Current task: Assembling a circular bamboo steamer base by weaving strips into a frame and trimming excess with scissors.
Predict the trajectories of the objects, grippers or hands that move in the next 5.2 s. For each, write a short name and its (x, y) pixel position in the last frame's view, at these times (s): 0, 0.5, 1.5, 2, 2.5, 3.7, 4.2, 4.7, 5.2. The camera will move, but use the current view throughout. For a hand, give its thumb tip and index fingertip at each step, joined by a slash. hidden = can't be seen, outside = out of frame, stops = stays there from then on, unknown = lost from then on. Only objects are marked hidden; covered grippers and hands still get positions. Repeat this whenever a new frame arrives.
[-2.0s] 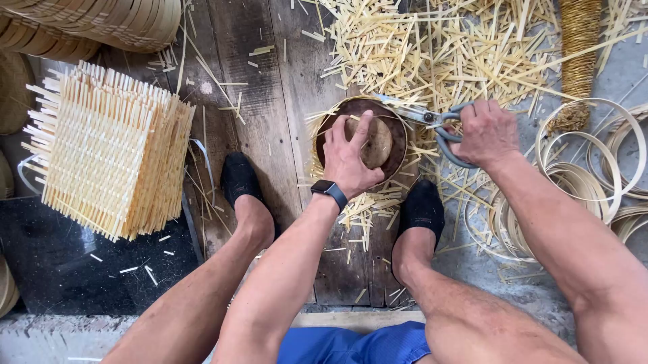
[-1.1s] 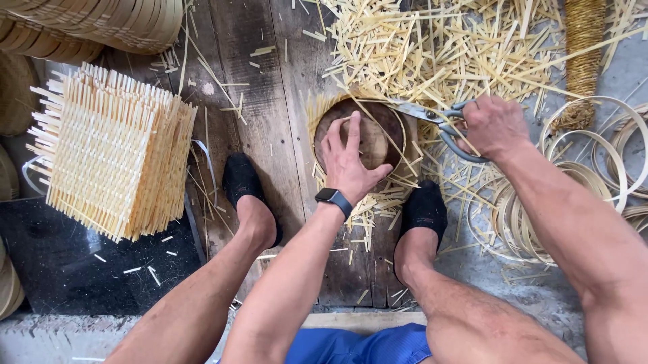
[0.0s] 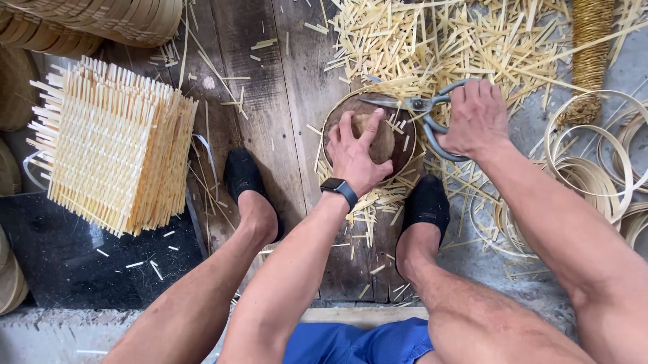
large metal scissors: (419, 104) (423, 108) (497, 63) stops
round dark wooden mold: (370, 138) (369, 143) (382, 142) (382, 142) (384, 143) (378, 140) (378, 141) (428, 135) (431, 155)
round woven bamboo base: (369, 139) (368, 144) (374, 141) (386, 142) (384, 143) (379, 139) (360, 121) (321, 152) outside
left hand: (388, 164)/(381, 109) (374, 176)/(386, 118) (363, 112)/(338, 100) (399, 96)/(389, 95) (340, 129)/(335, 133) (364, 170)/(355, 160) (353, 144)/(348, 123) (284, 152)/(284, 151) (296, 64)/(297, 62)
right hand: (432, 126)/(462, 99) (436, 129)/(470, 109) (469, 113)/(489, 95) (424, 128)/(429, 129) (470, 94)/(470, 102) (410, 161)/(405, 164) (363, 167)/(406, 118) (448, 148)/(455, 113) (457, 164)/(459, 131)

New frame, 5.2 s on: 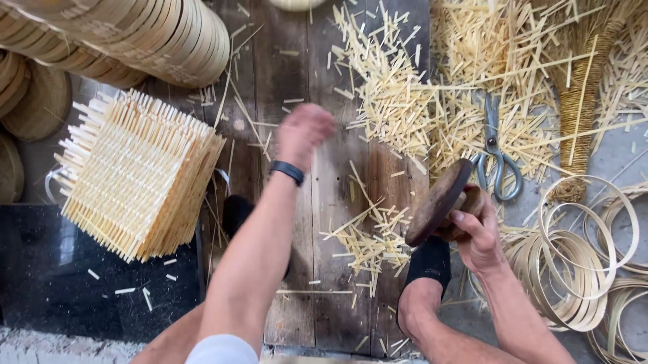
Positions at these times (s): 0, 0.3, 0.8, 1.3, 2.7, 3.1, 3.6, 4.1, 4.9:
round dark wooden mold: (441, 202) (393, 194) (359, 180) (355, 176) (355, 176) hidden hidden hidden hidden
woven bamboo mat: (130, 176) (130, 176) (134, 160) (108, 137) (250, 138) (365, 179) (364, 173) (366, 174) (369, 187)
thin bamboo hoop: (589, 222) (589, 222) (589, 222) (589, 222) (589, 222) (589, 222) (589, 222) (589, 222) (540, 156)
left hand: (321, 111)/(320, 109) (366, 184)/(364, 184) (199, 168)/(154, 137) (140, 145)/(141, 142) (251, 157)/(261, 140) (352, 218)/(357, 188) (322, 176)/(316, 171) (358, 215)/(355, 219) (437, 207)/(428, 177)
right hand: (456, 214)/(457, 187) (438, 181)/(403, 178) (397, 196)/(390, 200) (407, 193)/(400, 194) (426, 176)/(411, 180) (400, 177)/(409, 166) (400, 174)/(407, 167) (398, 174)/(405, 169) (575, 204)/(581, 195)

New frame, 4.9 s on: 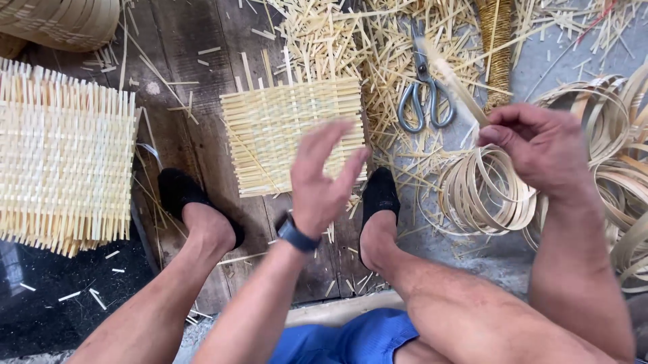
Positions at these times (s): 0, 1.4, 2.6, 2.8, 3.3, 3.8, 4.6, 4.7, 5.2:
thin bamboo hoop: (458, 88) (349, 153) (310, 139) (311, 139) (315, 143) (316, 142) (320, 136) (320, 137) (315, 143)
left hand: (365, 153)/(350, 123) (264, 88)/(279, 105) (267, 146)/(259, 138) (267, 145)/(260, 139) (269, 153)/(264, 149) (269, 148)/(265, 143) (308, 91)/(309, 89) (305, 90)/(307, 86) (300, 89)/(303, 89)
right hand: (493, 128)/(496, 118) (424, 67)/(405, 98) (352, 127)/(356, 119) (353, 127)/(357, 120) (360, 128)/(363, 122) (360, 125)/(364, 118) (321, 183)/(323, 201) (324, 180)/(331, 200) (316, 93)/(319, 100)

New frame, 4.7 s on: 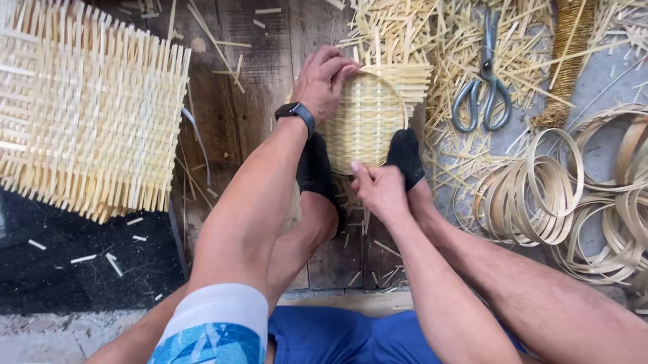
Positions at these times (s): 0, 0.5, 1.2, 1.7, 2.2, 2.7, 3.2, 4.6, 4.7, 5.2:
large metal scissors: (487, 69) (487, 69) (487, 69) (468, 77) (465, 109) (418, 115) (421, 116) (416, 108) (410, 101) (417, 109)
round dark wooden mold: hidden hidden (374, 96) (353, 122) (354, 128) (364, 132) (362, 136) (364, 128) (360, 126) (362, 132)
woven bamboo mat: (362, 117) (349, 120) (364, 99) (362, 125) (363, 127) (372, 130) (368, 134) (369, 128) (365, 127) (365, 132)
left hand: (352, 67)/(353, 62) (344, 65)/(344, 65) (359, 124)/(367, 116) (383, 150)/(364, 85) (362, 167)/(392, 123) (382, 159)/(380, 100) (363, 171)/(389, 120) (398, 138)/(343, 106) (397, 136)/(331, 105) (383, 152)/(359, 95)
right hand: (353, 167)/(356, 189) (358, 72)/(359, 80) (554, 123)/(555, 124) (444, 126)/(472, 114) (444, 133)/(465, 138) (428, 130)/(451, 121) (440, 125)/(456, 124) (421, 130)/(448, 108) (416, 126)/(442, 103) (423, 125)/(448, 114)

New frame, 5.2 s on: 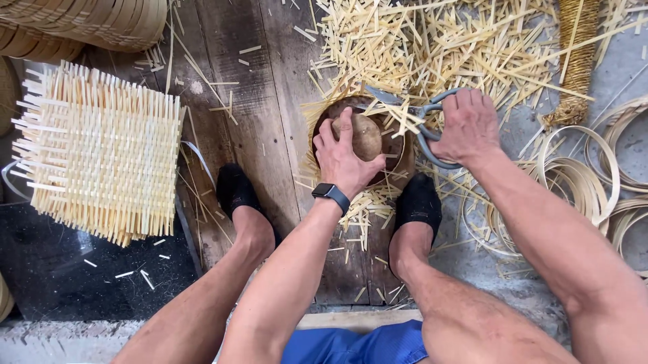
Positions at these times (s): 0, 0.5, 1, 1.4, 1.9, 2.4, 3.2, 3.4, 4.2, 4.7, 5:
large metal scissors: (415, 111) (414, 114) (427, 114) (418, 116) (424, 111) (435, 106) (506, 89) stops
round dark wooden mold: (359, 141) (357, 143) (359, 140) (354, 142) (358, 140) (358, 141) (364, 140) (373, 141) (373, 141) (376, 148) (373, 141)
woven bamboo mat: (357, 142) (355, 143) (357, 140) (353, 142) (357, 140) (357, 141) (362, 140) (372, 139) (372, 139) (376, 149) (373, 141)
left hand: (381, 159)/(347, 107) (374, 177)/(368, 113) (379, 170)/(362, 104) (375, 170)/(375, 110) (374, 173)/(366, 109) (371, 174)/(376, 117) (380, 146)/(347, 111) (343, 99)/(333, 96) (330, 99)/(326, 100) (331, 143)/(326, 144) (352, 169)/(354, 167)
right hand: (427, 126)/(455, 111) (443, 123)/(457, 114) (459, 122)/(474, 120) (441, 126)/(464, 122) (454, 118)/(468, 117) (454, 119)/(476, 122) (463, 131)/(493, 129) (458, 133)/(469, 124) (418, 145)/(424, 148) (419, 151)/(422, 154) (404, 160)/(402, 164)

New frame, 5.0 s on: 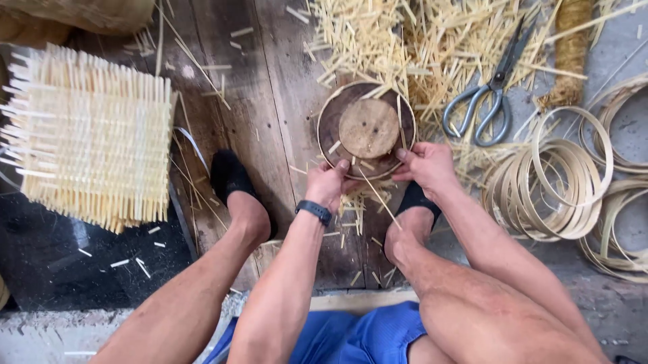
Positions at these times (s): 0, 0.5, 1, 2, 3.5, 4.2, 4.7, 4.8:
round dark wooden mold: (367, 129) (368, 142) (361, 144) (432, 137) (108, 163) (142, 257) (141, 267) (143, 270)
woven bamboo mat: (367, 130) (350, 121) (358, 116) (301, 112) outside stops
straw hand broom: (573, 36) (573, 36) (573, 36) (573, 36) outside (569, 1) (381, 134) (455, 32)
left hand: (345, 159)/(348, 158) (340, 147)/(339, 127) (343, 131)/(340, 113) (352, 130)/(343, 114) (21, 54)/(71, 89) (112, 238)/(111, 247) (122, 276)/(121, 285) (122, 275)/(122, 284)
right hand: (398, 150)/(396, 154) (370, 166)/(411, 107) (360, 153)/(379, 125) (464, 141)/(440, 130) (593, 32)/(593, 40) outside (492, 155)/(498, 99) (574, 62)/outside

